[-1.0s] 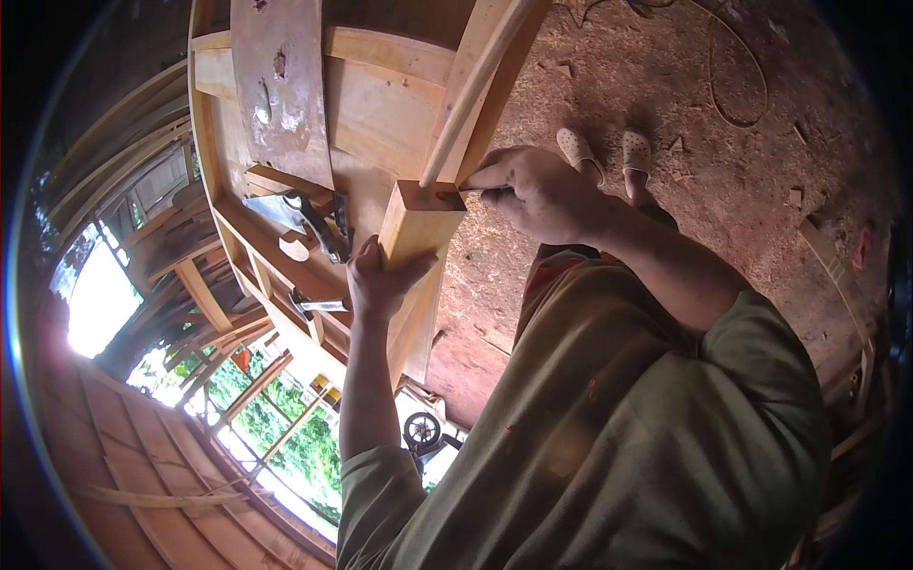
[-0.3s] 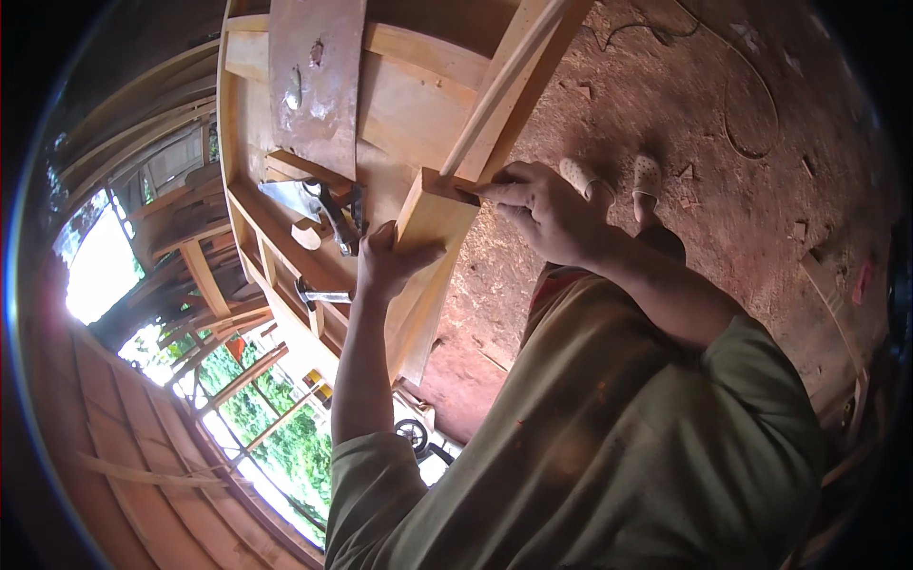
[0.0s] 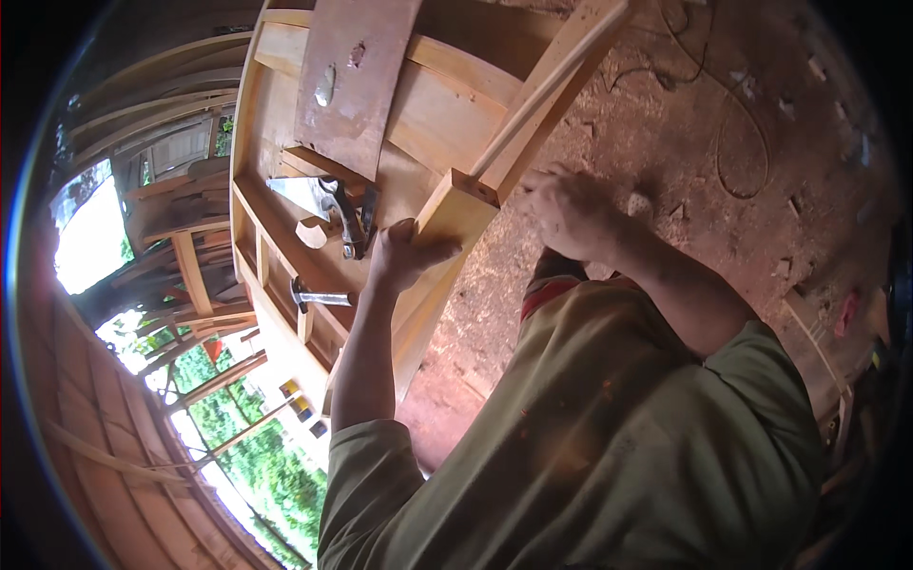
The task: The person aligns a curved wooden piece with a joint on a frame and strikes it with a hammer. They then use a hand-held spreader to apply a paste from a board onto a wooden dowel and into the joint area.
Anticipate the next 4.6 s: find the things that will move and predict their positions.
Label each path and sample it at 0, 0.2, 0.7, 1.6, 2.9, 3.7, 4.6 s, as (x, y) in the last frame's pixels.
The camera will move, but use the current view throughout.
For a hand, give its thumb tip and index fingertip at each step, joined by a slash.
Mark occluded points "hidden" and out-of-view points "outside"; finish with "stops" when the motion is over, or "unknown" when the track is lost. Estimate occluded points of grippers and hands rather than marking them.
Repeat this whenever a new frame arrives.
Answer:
dark flat spreader: (525, 191) (542, 178) (355, 52) (374, 55) (415, 54) (486, 223) (512, 178)
curved wooden beam with dowel end: (448, 228) (462, 217) (421, 304) (421, 304) (421, 304) (427, 255) (425, 249)
left hand: (454, 249)/(432, 243) (470, 250)/(433, 242) (305, 346)/(339, 333) (200, 377)/(231, 390) (456, 218)/(441, 211) (451, 299)/(443, 250) (447, 302)/(447, 249)
right hand: (538, 213)/(526, 207) (555, 172)/(540, 163) (353, 52)/(358, 45) (352, 63)/(364, 57) (428, 51)/(401, 40) (521, 243)/(494, 233) (537, 222)/(498, 215)

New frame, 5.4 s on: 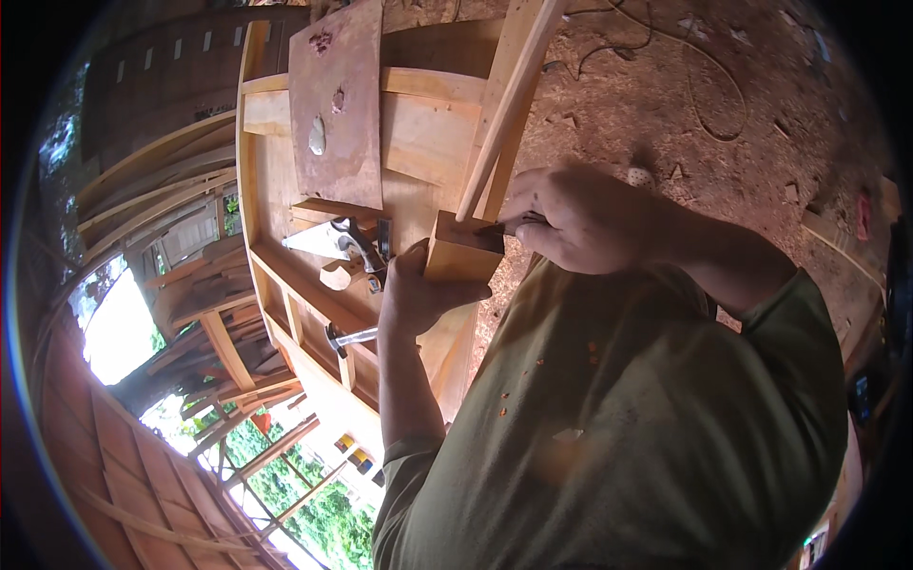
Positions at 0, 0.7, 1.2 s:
dark flat spreader: (495, 228) (526, 221) (516, 205)
right hand: (532, 233)/(523, 226) (562, 225)/(530, 218) (557, 244)/(512, 235)

